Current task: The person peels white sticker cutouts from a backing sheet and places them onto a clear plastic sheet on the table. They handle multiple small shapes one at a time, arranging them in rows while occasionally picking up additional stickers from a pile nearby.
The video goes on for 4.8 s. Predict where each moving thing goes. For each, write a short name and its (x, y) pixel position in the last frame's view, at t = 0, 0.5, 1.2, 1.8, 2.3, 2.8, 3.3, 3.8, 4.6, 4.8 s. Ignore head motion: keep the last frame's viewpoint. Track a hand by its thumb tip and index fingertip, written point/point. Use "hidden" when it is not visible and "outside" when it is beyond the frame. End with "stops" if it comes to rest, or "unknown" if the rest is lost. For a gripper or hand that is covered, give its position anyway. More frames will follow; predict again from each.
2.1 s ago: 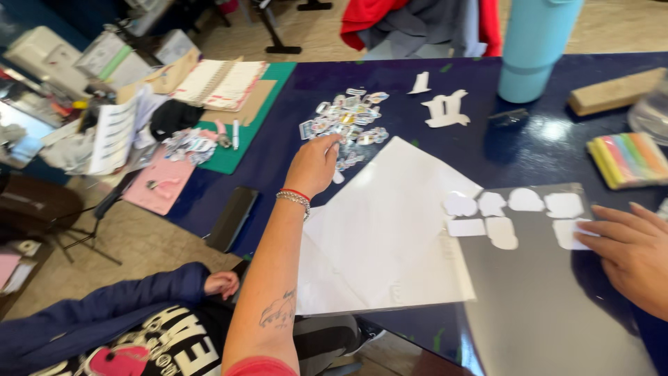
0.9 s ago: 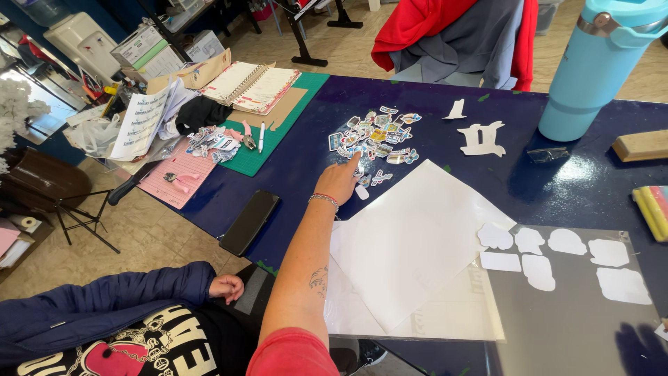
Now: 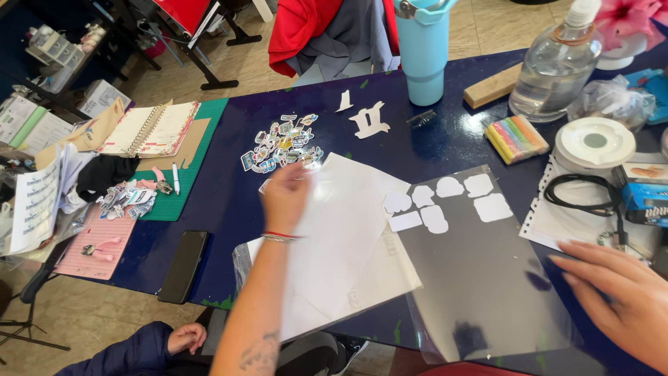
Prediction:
bunny-shaped sticker: (311, 172) (471, 213) (437, 169) (440, 160) stops
shield-shaped sticker: hidden (263, 188) (256, 188) (251, 188) (385, 192) (455, 213) (450, 216) (446, 219) (437, 214) (437, 214)
left hand: (308, 180)/(305, 166) (457, 220)/(449, 207) (259, 201)/(252, 186) (257, 190)/(256, 175) (392, 193)/(388, 170) (460, 201)/(459, 187) (426, 193)/(423, 179) (421, 195)/(417, 180) (397, 178)/(394, 169) (388, 175)/(385, 165)
right hand: (568, 275)/(557, 255) (474, 216)/(465, 207) (456, 162)/(454, 159) (463, 159)/(466, 149) (412, 197)/(402, 178) (467, 205)/(468, 192) (465, 209)/(463, 205) (460, 212)/(458, 208) (460, 238)/(451, 217) (460, 228)/(455, 210)

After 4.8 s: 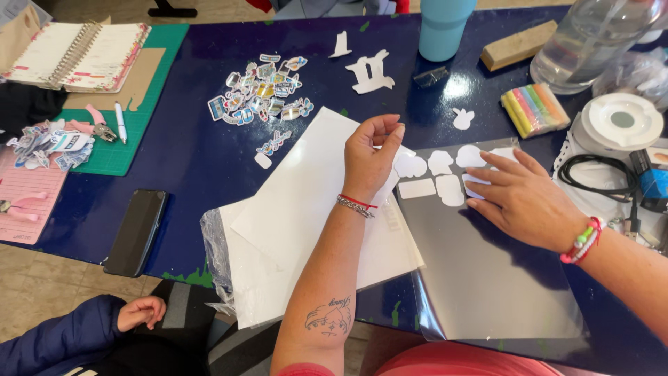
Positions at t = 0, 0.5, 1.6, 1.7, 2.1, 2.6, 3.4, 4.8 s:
bunny-shaped sticker: (462, 119) (464, 115) (415, 219) stops
left hand: (402, 131)/(398, 119) (390, 122)/(385, 110) (389, 126)/(384, 114) (390, 126)/(384, 114) (391, 127)/(386, 116) (393, 129)/(388, 117) (410, 175)/(409, 170) (402, 189)/(400, 182)
right hand: (476, 199)/(472, 178) (462, 123)/(474, 104) (419, 212)/(419, 211) (419, 212)/(420, 211) (421, 213)/(421, 210) (419, 210)/(422, 206) (421, 214)/(424, 212) (425, 214)/(427, 214)

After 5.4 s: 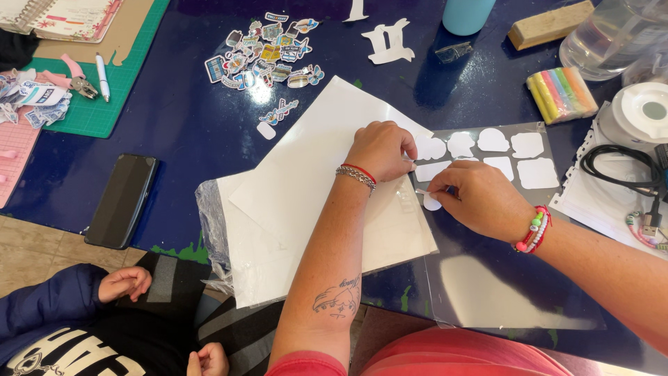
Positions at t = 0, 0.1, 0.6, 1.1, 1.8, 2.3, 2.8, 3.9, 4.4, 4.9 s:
blue number 10 sticker: (243, 79) (243, 79) (243, 79) (243, 79) (243, 79) (243, 79) hidden (233, 85) (246, 84) (264, 80)
left hand: (410, 168)/(409, 162) (410, 167)/(410, 162) (411, 167)/(410, 163) (411, 168)/(410, 164) (410, 168)/(408, 164) (412, 168)/(411, 164) (411, 166)/(415, 162) (239, 96)/(231, 84) (248, 89)/(243, 81) (264, 85)/(263, 80)
right hand: (438, 195)/(435, 192) (440, 196)/(436, 194) (432, 195)/(434, 191) (447, 205)/(426, 185) (456, 211)/(434, 179) (449, 211)/(424, 192) (457, 204)/(429, 188) unknown

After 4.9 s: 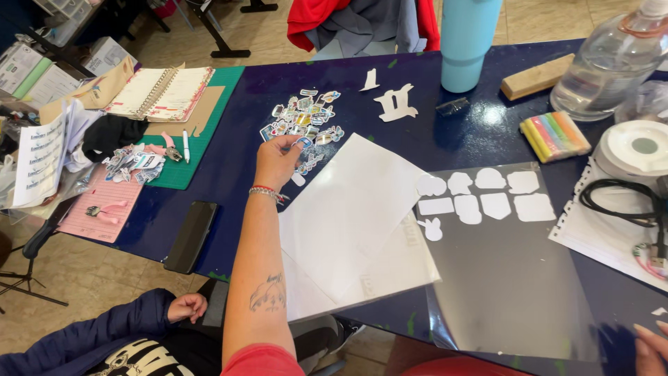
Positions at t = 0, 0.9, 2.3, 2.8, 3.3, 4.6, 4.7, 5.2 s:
blue number 10 sticker: (303, 142) (551, 229) (368, 144) stops
large rectangular sticker: (268, 132) (268, 132) (268, 132) (263, 152) (259, 156) (548, 228) (548, 228) (547, 236)
left hand: (303, 146)/(303, 142) (542, 224)/(565, 219) (297, 127)/(296, 110) (261, 160)/(253, 142) (263, 164)/(262, 159) (538, 242)/(546, 216) (539, 240)/(543, 227) (536, 245)/(530, 246)
right hand: (620, 341)/(622, 334) (622, 359)/(646, 320) unknown

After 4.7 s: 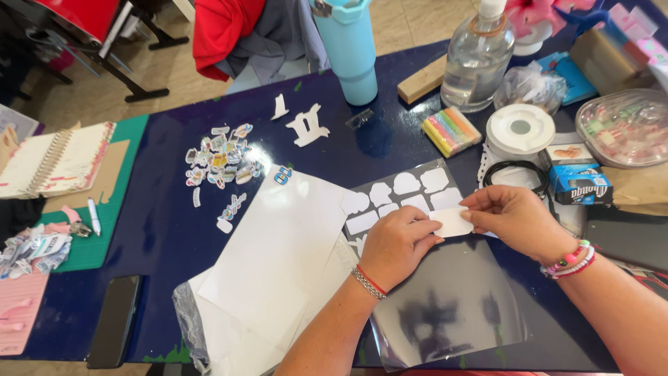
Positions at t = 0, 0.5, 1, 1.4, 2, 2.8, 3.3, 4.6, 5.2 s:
large rectangular sticker: (452, 221) (453, 229) (453, 230) (452, 230) (451, 231) (469, 224) (465, 222) (455, 237) hidden
left hand: (439, 241)/(438, 227) (439, 245)/(434, 247) (439, 245)/(434, 248) (436, 243)/(432, 247) (437, 247)/(433, 249) (419, 254)/(418, 240) (245, 177)/(240, 164) (376, 250)/(378, 247) (372, 240)/(371, 234)
right hand: (466, 214)/(464, 209) (464, 221)/(468, 216) (463, 222)/(468, 216) (463, 222)/(467, 216) (462, 223)/(467, 218) (476, 216)/(476, 215) (473, 215)/(477, 209) (463, 231)/(466, 220) (386, 240)/(381, 232)

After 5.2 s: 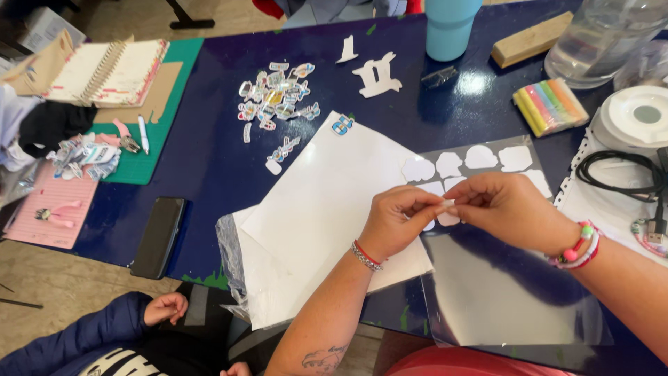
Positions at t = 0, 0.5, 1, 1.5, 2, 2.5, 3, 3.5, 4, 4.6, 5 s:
small cloud-shaped sticker: (309, 111) (309, 111) (309, 111) (309, 111) (309, 111) (309, 111) (314, 115) (374, 131) (470, 157) (500, 209) (497, 212)
left hand: (440, 207)/(440, 201) (416, 185)/(415, 178) (416, 185)/(414, 177) (418, 191)/(419, 183) (417, 192)/(417, 183) (374, 178)/(375, 167) (317, 119)/(315, 105) (330, 102)/(335, 98) (438, 152)/(449, 144) (469, 190)/(467, 186) (462, 183)/(460, 179)
right hand: (455, 210)/(449, 201) (457, 210)/(456, 211) (454, 211)/(453, 210) (453, 213)/(452, 209) (469, 206)/(458, 197) (450, 236)/(434, 217) (493, 237)/(479, 217) (576, 251)/(572, 217) (507, 170)/(493, 146) (515, 208)/(508, 202) (511, 210)/(506, 205)

